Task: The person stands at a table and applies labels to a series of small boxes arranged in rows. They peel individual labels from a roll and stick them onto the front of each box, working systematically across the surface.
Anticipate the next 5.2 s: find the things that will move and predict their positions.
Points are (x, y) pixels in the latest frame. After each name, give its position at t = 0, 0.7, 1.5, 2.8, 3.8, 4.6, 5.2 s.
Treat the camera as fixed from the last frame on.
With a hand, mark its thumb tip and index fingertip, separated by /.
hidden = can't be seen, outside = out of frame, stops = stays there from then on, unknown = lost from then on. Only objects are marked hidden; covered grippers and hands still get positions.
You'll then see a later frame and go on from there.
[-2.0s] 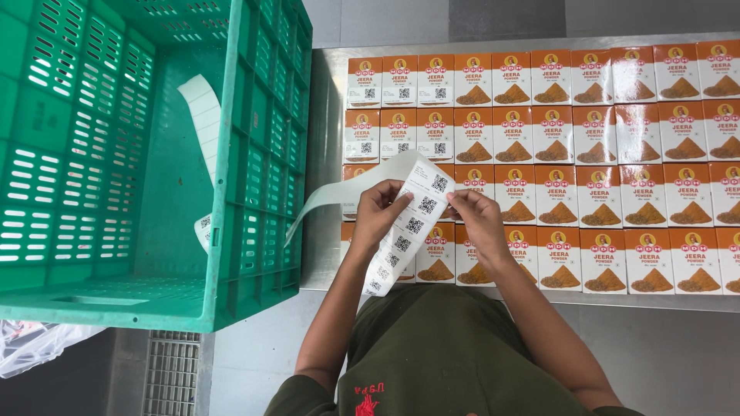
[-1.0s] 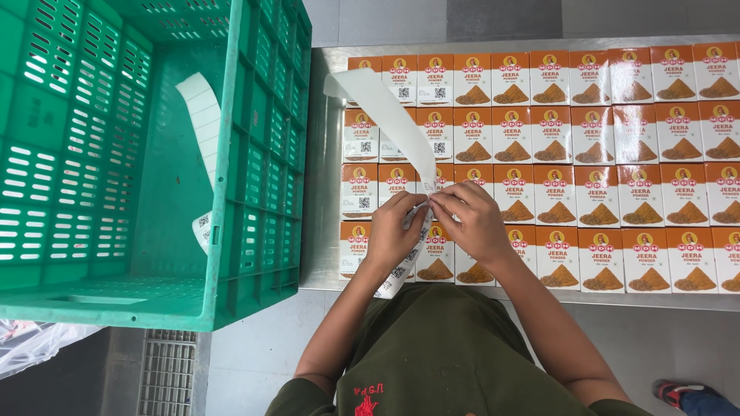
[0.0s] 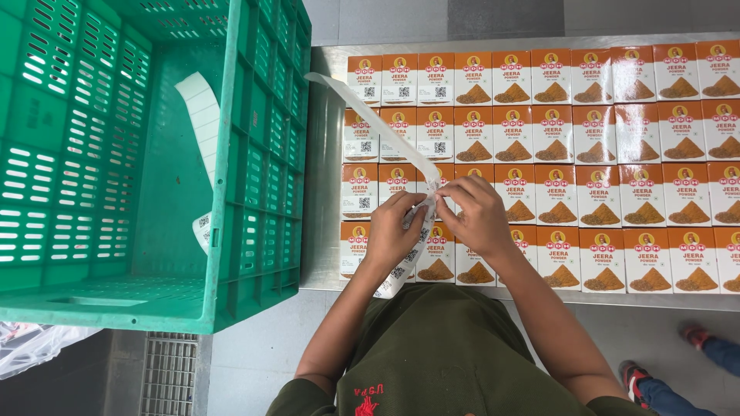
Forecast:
long white strip of QR labels: (430, 185) (430, 183) (424, 182) (373, 170) (416, 181) (398, 183) (391, 187)
white QR code label: (434, 188) (441, 185) (456, 181) (483, 174) (439, 213) (427, 219) (426, 204)
white QR code label: hidden (427, 209) (416, 207) (371, 198) hidden hidden hidden
left hand: (424, 208)/(423, 197) (418, 205)/(416, 193) (408, 203)/(406, 191) (362, 196)/(367, 192) (424, 204)/(415, 212) (423, 199)/(418, 206) (416, 199)/(414, 199)
right hand: (438, 201)/(440, 195) (455, 185)/(459, 182) (474, 175)/(477, 173) (506, 167)/(509, 168) (453, 199)/(457, 197) (435, 217)/(438, 213) (446, 208)/(439, 203)

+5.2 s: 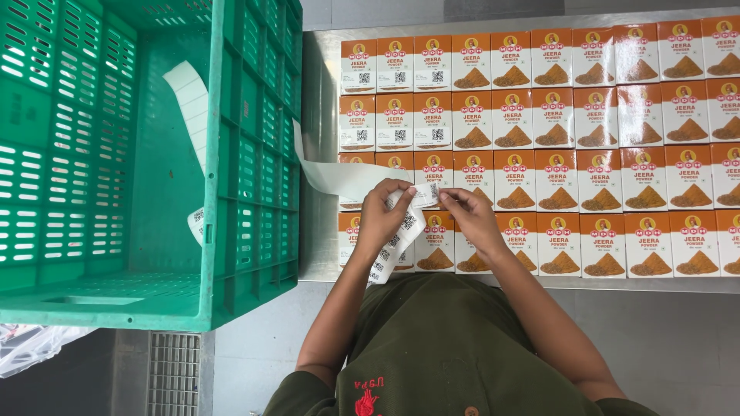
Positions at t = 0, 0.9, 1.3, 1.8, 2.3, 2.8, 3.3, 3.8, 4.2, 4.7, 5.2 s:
long white strip of QR labels: (387, 179) (358, 203) (357, 203) (359, 205) (360, 206) (358, 207) (358, 207) (360, 208) (361, 207) stops
white QR code label: (423, 195) (423, 204) (423, 205) (427, 206) (424, 212) (430, 209) (432, 203) (432, 192) stops
left hand: (413, 190)/(412, 191) (408, 204)/(399, 202) (413, 207)/(405, 207) (416, 207)/(408, 211) (415, 208)/(414, 205) (414, 211)/(413, 207) (418, 209)/(410, 211) (417, 196)/(410, 200) stops
right hand: (444, 199)/(437, 194) (442, 207)/(440, 205) (440, 209)/(439, 207) (446, 212)/(445, 208) (436, 226)/(434, 219) (444, 214)/(443, 211) (451, 205)/(453, 205) (448, 194)/(452, 196) stops

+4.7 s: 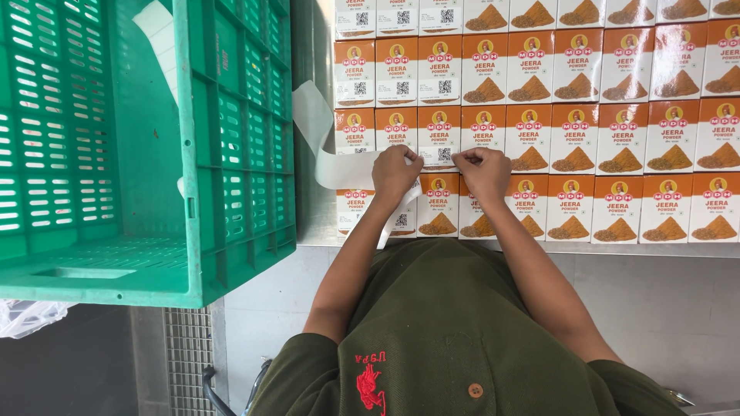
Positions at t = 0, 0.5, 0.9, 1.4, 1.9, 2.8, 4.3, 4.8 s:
long white strip of QR labels: (362, 171) (362, 170) (362, 170) (357, 177) (357, 176) (387, 165) (434, 131) (436, 137)
white QR code label: hidden hidden hidden hidden hidden (402, 176) (446, 156) (451, 157)
left hand: (421, 160)/(414, 165) (421, 160)/(415, 165) (421, 160)/(414, 165) (421, 160)/(405, 166) (422, 159)/(404, 164) (404, 143)/(412, 146) (424, 179)/(421, 169) (430, 185)/(431, 174)
right hand: (456, 156)/(460, 156) (455, 156)/(460, 156) (454, 156)/(459, 157) (453, 157)/(463, 160) (418, 181)/(432, 144) (450, 170)/(455, 152) (442, 183)/(448, 172) (442, 187)/(443, 175)

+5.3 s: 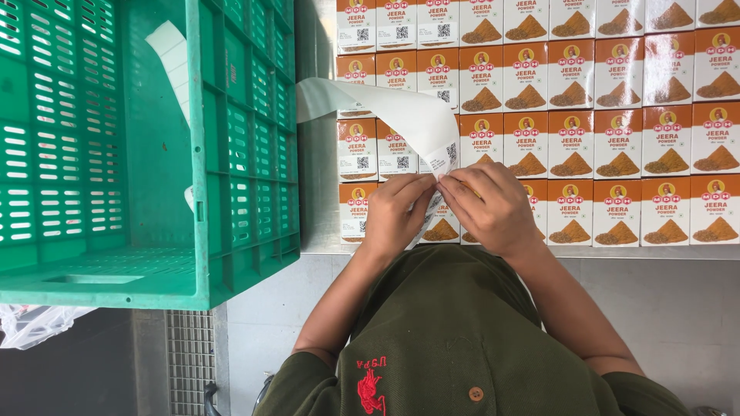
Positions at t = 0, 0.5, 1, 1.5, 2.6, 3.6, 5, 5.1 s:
long white strip of QR labels: (432, 133) (427, 133) (416, 142) (417, 145) (442, 138) (428, 141) (337, 147) (345, 137)
white QR code label: (443, 158) (440, 161) (438, 167) (440, 166) (464, 157) (486, 147) (486, 164) (477, 176)
left hand: (429, 187)/(432, 177) (429, 192)/(433, 180) (431, 193)/(435, 182) (432, 191)/(435, 180) (429, 183)/(427, 176) (417, 177)/(415, 170) (322, 169)/(335, 158) (348, 182)/(364, 170)
right hand: (443, 187)/(444, 177) (444, 188)/(448, 178) (443, 195)/(447, 181) (447, 189)/(449, 181) (483, 160)/(488, 157) (514, 147)/(519, 144) (513, 161)/(518, 161) (502, 166)/(507, 168)

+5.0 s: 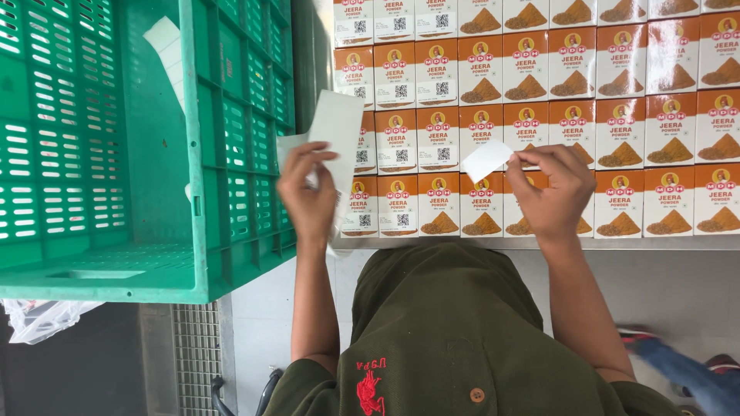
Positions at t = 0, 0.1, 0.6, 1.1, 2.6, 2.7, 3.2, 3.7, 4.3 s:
long white strip of QR labels: (335, 144) (344, 134) (340, 199) (333, 342) (392, 243) stops
white QR code label: (487, 161) (478, 173) (448, 190) (447, 191) (435, 183) (435, 179) stops
left hand: (320, 168)/(334, 156) (347, 180)/(364, 168) (402, 233)/(390, 229) (334, 378)/(339, 380) (429, 183)/(431, 182) (429, 180)/(429, 179) (432, 184)/(431, 182) (430, 184)/(429, 182) (423, 181)/(419, 180)
right hand: (515, 157)/(519, 158) (503, 163)/(508, 165) (467, 183)/(475, 187) (467, 184)/(474, 185) (436, 195)/(444, 193) (438, 197)/(448, 191) (460, 179)/(447, 177) (459, 178)/(444, 179) (461, 178)/(460, 178)

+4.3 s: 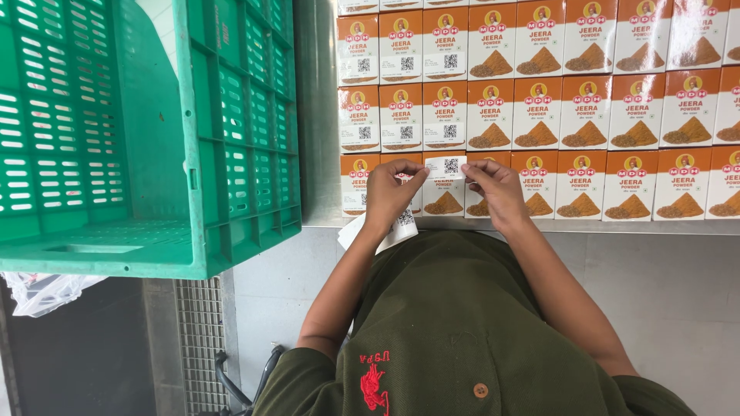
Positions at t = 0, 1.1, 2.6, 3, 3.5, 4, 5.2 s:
long white strip of QR labels: (395, 231) (361, 227) (361, 228) (361, 229) (360, 229) (363, 225) (366, 223)
white QR code label: (445, 168) (437, 180) stops
left hand: (427, 172)/(423, 170) (419, 182)/(416, 182) (421, 185)/(417, 186) (421, 185)/(417, 187) (420, 186)/(404, 182) (419, 189)/(418, 176) (424, 190)/(423, 176)
right hand: (466, 168)/(466, 169) (456, 179)/(459, 178) (453, 184)/(457, 184) (453, 184)/(457, 184) (451, 183)/(459, 186) (438, 202)/(444, 190) (456, 200)/(456, 192)

